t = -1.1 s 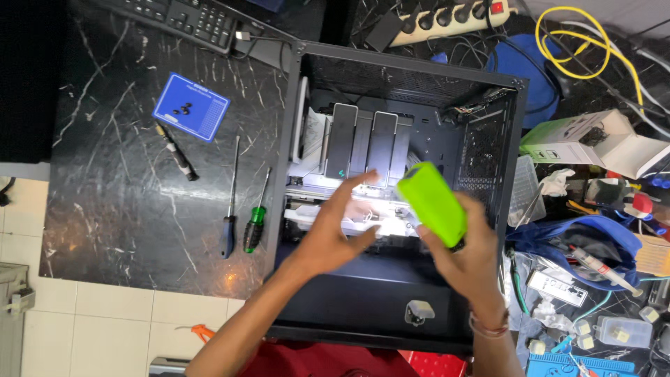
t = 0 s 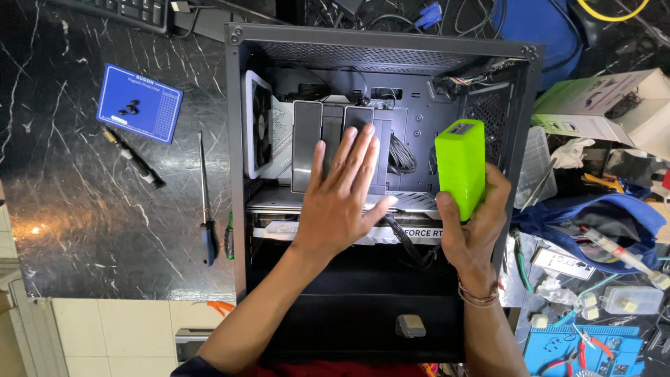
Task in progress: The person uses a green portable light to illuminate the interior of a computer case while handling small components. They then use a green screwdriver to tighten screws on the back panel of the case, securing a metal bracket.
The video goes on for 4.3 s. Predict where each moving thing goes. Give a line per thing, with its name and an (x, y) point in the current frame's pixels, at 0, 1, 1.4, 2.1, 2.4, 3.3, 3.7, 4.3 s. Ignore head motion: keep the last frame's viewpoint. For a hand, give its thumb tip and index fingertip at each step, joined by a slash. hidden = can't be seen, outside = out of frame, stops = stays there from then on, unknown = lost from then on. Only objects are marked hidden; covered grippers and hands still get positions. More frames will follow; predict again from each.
green portable light: (461, 168) (467, 167) (459, 170) (231, 289) (110, 268) (115, 254) (140, 249) hidden
left hand: (394, 195)/(378, 140) (384, 184)/(377, 185) (379, 181)/(383, 169) (228, 338)/(178, 293) (97, 305)/(76, 269) (75, 267)/(121, 244) (122, 249)/(143, 247) (148, 252)/(149, 238)
right hand: (447, 195)/(481, 168) (457, 198)/(481, 163) (452, 203)/(468, 167) (237, 323)/(268, 279) (126, 304)/(143, 267) (121, 257)/(126, 234) (122, 255)/(138, 232) (174, 234)/(182, 224)

